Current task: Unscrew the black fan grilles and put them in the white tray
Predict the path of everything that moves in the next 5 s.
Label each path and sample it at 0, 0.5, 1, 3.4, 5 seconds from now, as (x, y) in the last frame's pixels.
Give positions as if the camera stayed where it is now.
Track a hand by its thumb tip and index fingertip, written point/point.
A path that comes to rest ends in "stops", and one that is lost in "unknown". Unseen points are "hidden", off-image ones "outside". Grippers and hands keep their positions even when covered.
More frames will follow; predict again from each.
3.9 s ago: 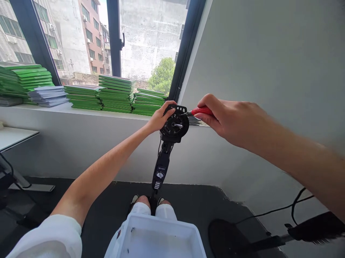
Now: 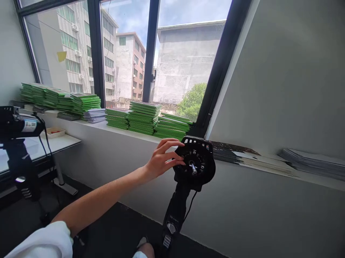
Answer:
red-handled screwdriver: hidden hidden (257, 235) hidden (182, 154)
left hand: (185, 162)/(181, 161) (181, 160)/(183, 159) (182, 160)/(184, 158) (183, 143)/(185, 129) (177, 145)/(181, 133)

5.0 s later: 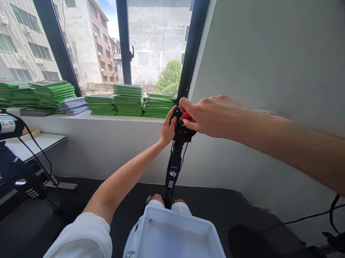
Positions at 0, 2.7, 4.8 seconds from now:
red-handled screwdriver: (185, 116) (183, 108) (187, 113)
right hand: (183, 118)/(185, 111) (177, 110)/(182, 105) (183, 113)/(183, 110)

